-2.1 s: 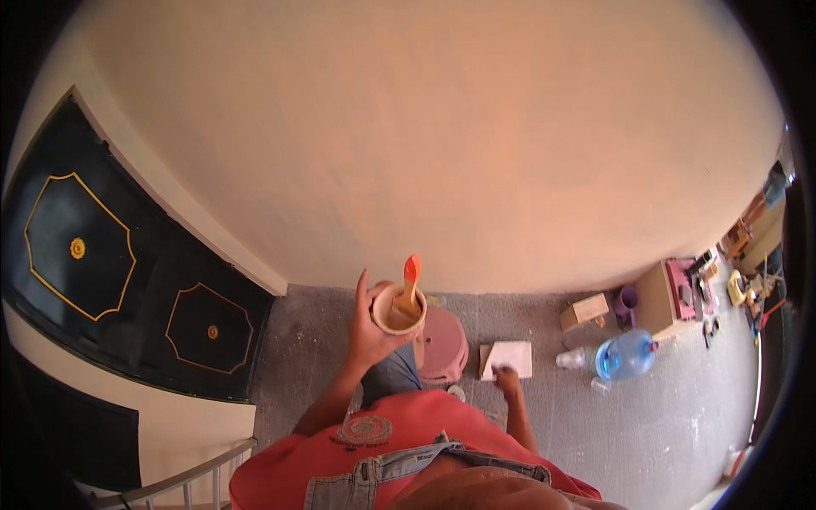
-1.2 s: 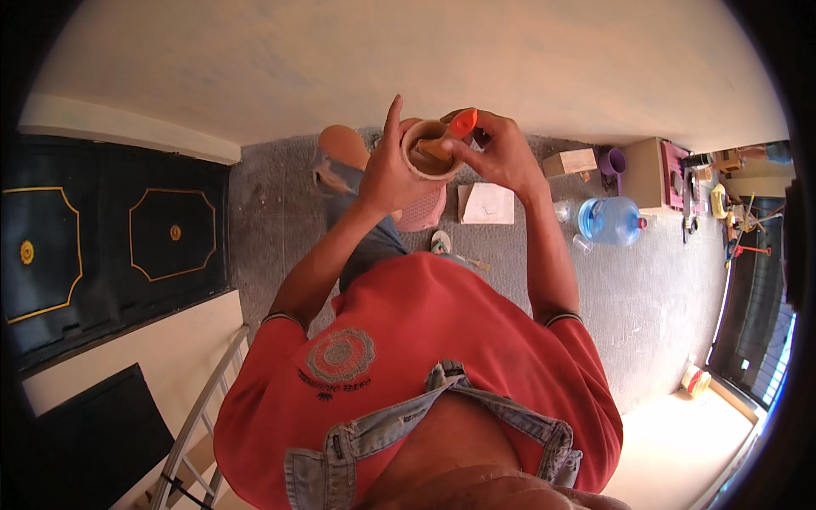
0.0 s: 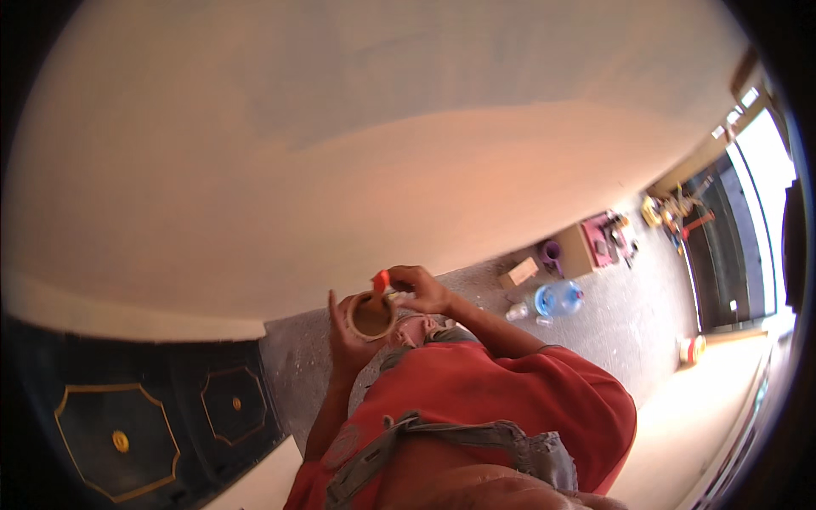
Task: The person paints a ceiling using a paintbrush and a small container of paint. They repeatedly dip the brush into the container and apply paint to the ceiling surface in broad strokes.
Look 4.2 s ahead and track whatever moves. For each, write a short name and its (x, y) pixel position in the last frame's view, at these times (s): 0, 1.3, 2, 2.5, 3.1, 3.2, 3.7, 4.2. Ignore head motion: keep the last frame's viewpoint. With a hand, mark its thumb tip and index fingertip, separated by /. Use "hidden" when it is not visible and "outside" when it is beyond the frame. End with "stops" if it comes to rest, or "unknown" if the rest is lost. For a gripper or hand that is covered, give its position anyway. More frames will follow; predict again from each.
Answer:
small paint cup: (372, 316) (397, 286) (361, 289) (340, 287) (319, 287) (305, 288) (262, 259) (261, 249)
paintbrush with orange-tipped handle: (379, 293) (408, 300) (379, 287) (365, 273) (352, 249) (341, 250) (309, 212) (313, 194)
left hand: (391, 331)/(333, 292) (419, 307)/(364, 251) (387, 300)/(318, 258) (368, 297)/(291, 262) (347, 293)/(262, 263) (336, 292)/(248, 265) (298, 256)/(205, 245) (290, 246)/(206, 242)
right hand: (392, 308)/(382, 282) (418, 312)/(408, 297) (385, 292)/(382, 283) (371, 281)/(366, 266) (357, 242)/(359, 235) (344, 240)/(343, 234) (323, 207)/(320, 196) (321, 202)/(321, 189)

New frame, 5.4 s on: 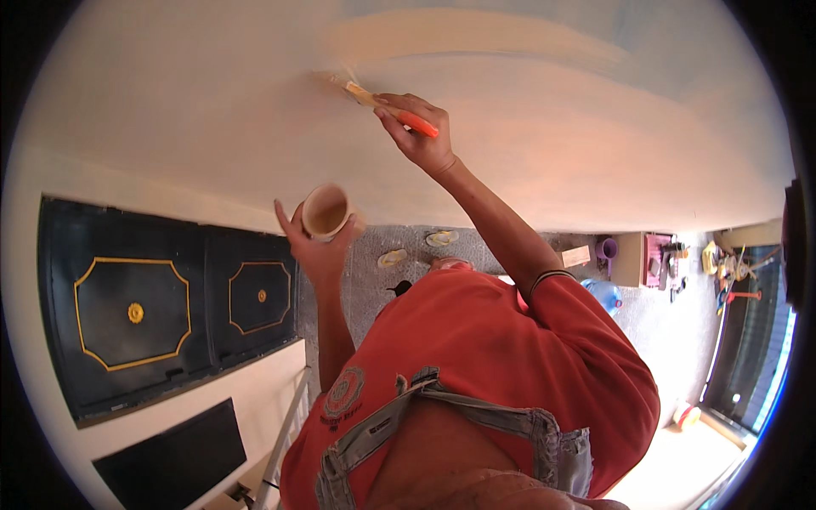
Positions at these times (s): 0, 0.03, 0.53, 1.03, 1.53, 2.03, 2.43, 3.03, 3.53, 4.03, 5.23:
small paint cup: (328, 213) (326, 213) (340, 208) (350, 202) (348, 201) (340, 211) (346, 206) stops
paintbrush with orange-tipped handle: (374, 102) (379, 98) (659, 128) (729, 180) (408, 106) (511, 54) (713, 141) (742, 180) (687, 124) (561, 84) (663, 118)
left hand: (353, 217)/(278, 199) (351, 219)/(275, 203) (357, 216)/(289, 186) (369, 213)/(296, 174) (374, 213)/(298, 183) (362, 218)/(292, 198) (364, 218)/(297, 180) (362, 217)/(293, 177) (362, 217)/(293, 179) (372, 219)/(295, 187) (365, 222)/(300, 182)
right hand: (384, 116)/(386, 109) (385, 111)/(387, 106) (668, 143)/(667, 132) (732, 198)/(732, 189) (422, 120)/(418, 107) (528, 69)/(524, 57) (723, 155)/(720, 146) (740, 184)/(742, 181) (676, 125)/(692, 122) (551, 115)/(569, 92) (674, 136)/(672, 124)

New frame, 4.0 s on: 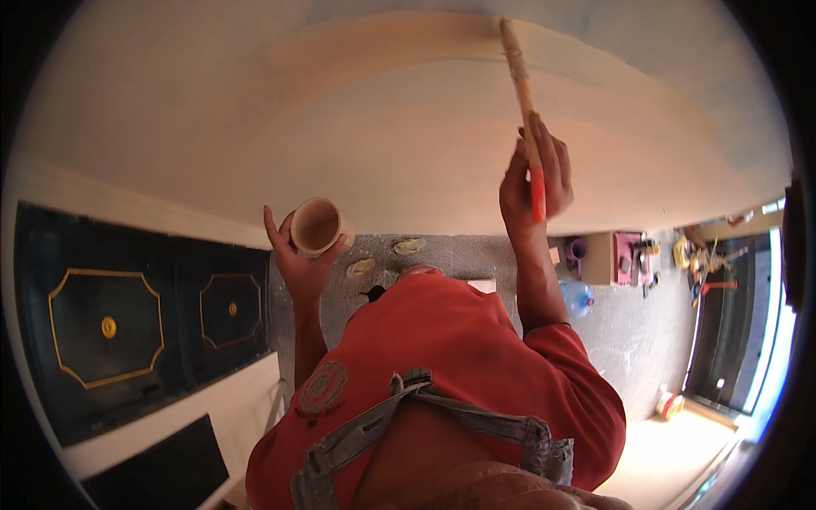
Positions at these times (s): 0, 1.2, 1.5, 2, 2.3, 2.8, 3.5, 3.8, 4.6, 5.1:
small paint cup: (319, 227) (319, 227) (322, 224) (321, 224) (330, 228) (347, 225) (338, 228) (346, 227) (332, 237) (327, 233)
paintbrush with orange-tipped handle: (525, 108) (631, 132) (686, 163) (719, 204) (725, 209) (317, 87) (592, 81) (703, 148) (297, 111) (527, 78)
left hand: (342, 237)/(269, 207) (336, 239)/(273, 201) (339, 238)/(275, 195) (339, 238)/(275, 193) (352, 243)/(282, 198) (373, 240)/(298, 203) (361, 242)/(291, 202) (372, 242)/(302, 192) (359, 247)/(284, 223) (356, 244)/(280, 212)
right hand: (515, 138)/(533, 117) (642, 150)/(641, 138) (695, 180)/(693, 169) (720, 215)/(720, 207) (725, 232)/(723, 214) (327, 97)/(321, 77) (622, 103)/(612, 86) (716, 171)/(708, 160) (307, 121)/(301, 107) (555, 95)/(546, 85)

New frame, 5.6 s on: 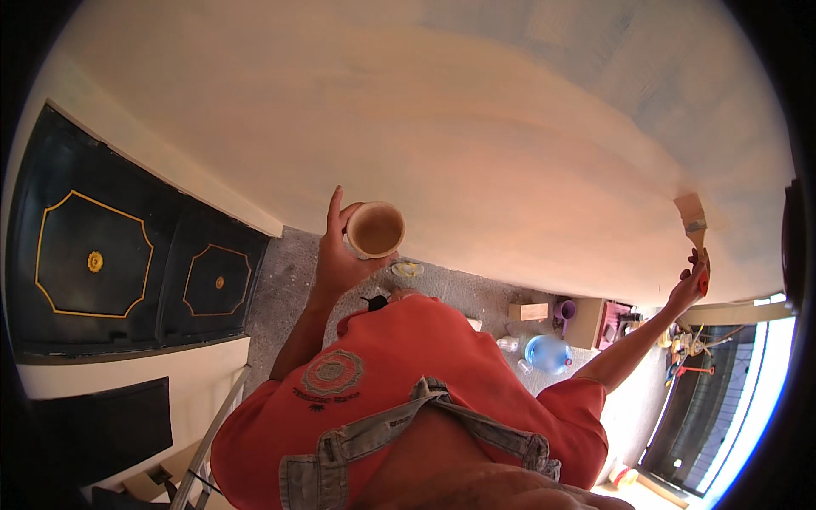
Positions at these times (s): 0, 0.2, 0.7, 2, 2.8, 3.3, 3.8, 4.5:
small paint cup: (375, 231) (371, 235) (374, 230) (398, 211) (397, 221) (387, 227) (380, 228) (388, 224)
paintbrush with orange-tipped handle: (697, 240) (707, 259) (535, 179) (603, 100) (715, 234) (533, 64) (490, 33) (697, 185)
left hand: (395, 252)/(340, 188) (392, 256)/(336, 193) (393, 249)/(336, 189) (416, 230)/(358, 168) (413, 242)/(360, 176) (407, 248)/(345, 187) (399, 246)/(336, 190) (403, 246)/(354, 176)
right hand: (704, 258)/(701, 248) (710, 275)/(707, 268) (567, 194)/(558, 181) (629, 124)/(621, 109) (711, 262)/(712, 246) (554, 101)/(554, 73) (506, 54)/(497, 30) (705, 210)/(706, 192)

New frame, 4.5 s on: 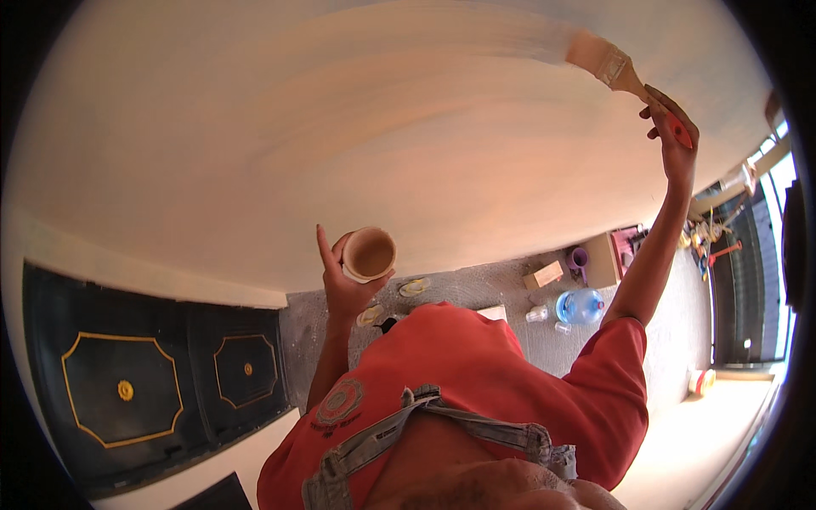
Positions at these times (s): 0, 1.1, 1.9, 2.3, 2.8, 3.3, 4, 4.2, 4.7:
paintbrush with orange-tipped handle: (634, 84) (538, 63) (697, 133) (525, 78) (606, 80) (697, 137) (346, 21) (362, 20) (492, 0)
right hand: (653, 103)/(646, 86) (566, 77)/(558, 62) (703, 150)/(703, 140) (566, 93)/(555, 78) (628, 97)/(622, 85) (703, 159)/(703, 147) (389, 19)/(364, 21) (389, 8)/(372, 9) (555, 25)/(534, 17)

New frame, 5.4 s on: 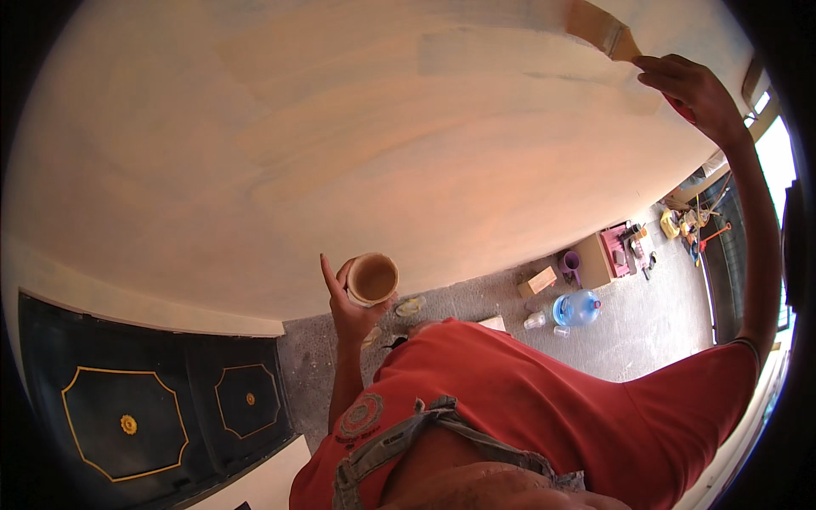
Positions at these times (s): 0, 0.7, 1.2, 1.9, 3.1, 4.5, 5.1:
paintbrush with orange-tipped handle: (631, 54) (605, 214) (578, 224) (418, 61) (474, 79) (341, 86) (481, 22)
right hand: (668, 94)/(649, 77) (636, 229)/(624, 219) (603, 238)/(590, 222) (450, 68)/(443, 62) (519, 84)/(508, 76) (375, 73)/(366, 71) (507, 21)/(497, 20)

